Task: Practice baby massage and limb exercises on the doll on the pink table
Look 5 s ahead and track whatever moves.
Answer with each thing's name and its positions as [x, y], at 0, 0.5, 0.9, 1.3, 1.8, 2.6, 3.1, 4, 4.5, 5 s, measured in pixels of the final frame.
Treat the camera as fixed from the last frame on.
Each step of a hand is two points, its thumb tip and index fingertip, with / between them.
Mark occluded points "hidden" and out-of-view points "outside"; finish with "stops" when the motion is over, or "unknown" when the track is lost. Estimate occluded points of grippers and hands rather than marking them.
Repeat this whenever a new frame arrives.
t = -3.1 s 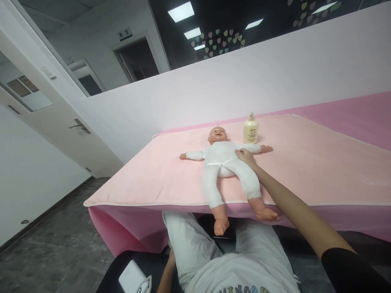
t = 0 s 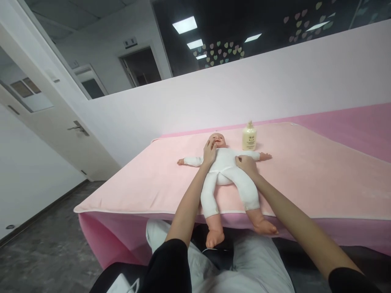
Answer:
left hand: [216, 144]/[217, 139] [216, 146]/[215, 139] [213, 136]/[211, 132] [215, 137]/[217, 133] [215, 136]/[217, 134] [211, 139]/[215, 135] [207, 144]/[211, 143] [204, 159]/[208, 155] [205, 157]/[206, 158] [205, 157]/[206, 158]
right hand: [237, 158]/[237, 164] [229, 143]/[227, 146] [220, 137]/[220, 134] [219, 136]/[218, 134] [219, 137]/[219, 135] [219, 137]/[219, 135] [223, 140]/[220, 140] [236, 156]/[231, 154] [239, 166]/[235, 164] [235, 149]/[227, 154]

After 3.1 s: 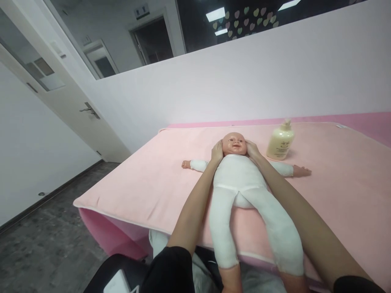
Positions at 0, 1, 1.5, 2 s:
left hand: [221, 143]/[226, 141] [217, 162]/[221, 158] [218, 161]/[219, 161] [217, 160]/[218, 161]
right hand: [242, 140]/[238, 139] [258, 165]/[251, 160] [264, 181]/[258, 177] [261, 157]/[248, 161]

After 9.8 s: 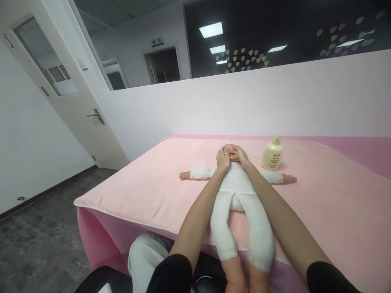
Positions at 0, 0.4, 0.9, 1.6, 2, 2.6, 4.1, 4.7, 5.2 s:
left hand: [227, 149]/[225, 145] [226, 145]/[225, 144] [225, 147]/[227, 144] [225, 149]/[226, 145] [226, 149]/[225, 145] [231, 161]/[222, 146] [223, 152]/[219, 147] [219, 154]/[218, 150] [265, 140]/[277, 145]
right hand: [234, 146]/[232, 146] [230, 145]/[229, 143] [235, 148]/[232, 144] [233, 149]/[232, 145] [233, 148]/[233, 146] [231, 160]/[238, 147] [238, 152]/[236, 150] [239, 155]/[237, 154] [291, 126]/[285, 125]

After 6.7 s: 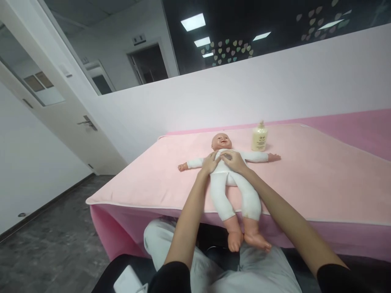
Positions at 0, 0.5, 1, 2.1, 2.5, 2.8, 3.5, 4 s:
left hand: [222, 158]/[221, 152] [213, 156]/[213, 150] [234, 170]/[236, 172] [213, 157]/[216, 154] [216, 158]/[219, 154] [232, 165]/[237, 165] [220, 158]/[221, 152] [215, 155]/[206, 159]
right hand: [222, 157]/[218, 157] [220, 159]/[219, 155] [239, 154]/[234, 151] [221, 159]/[220, 154] [235, 152]/[233, 151] [237, 152]/[233, 152] [226, 162]/[219, 159] [233, 153]/[241, 156]

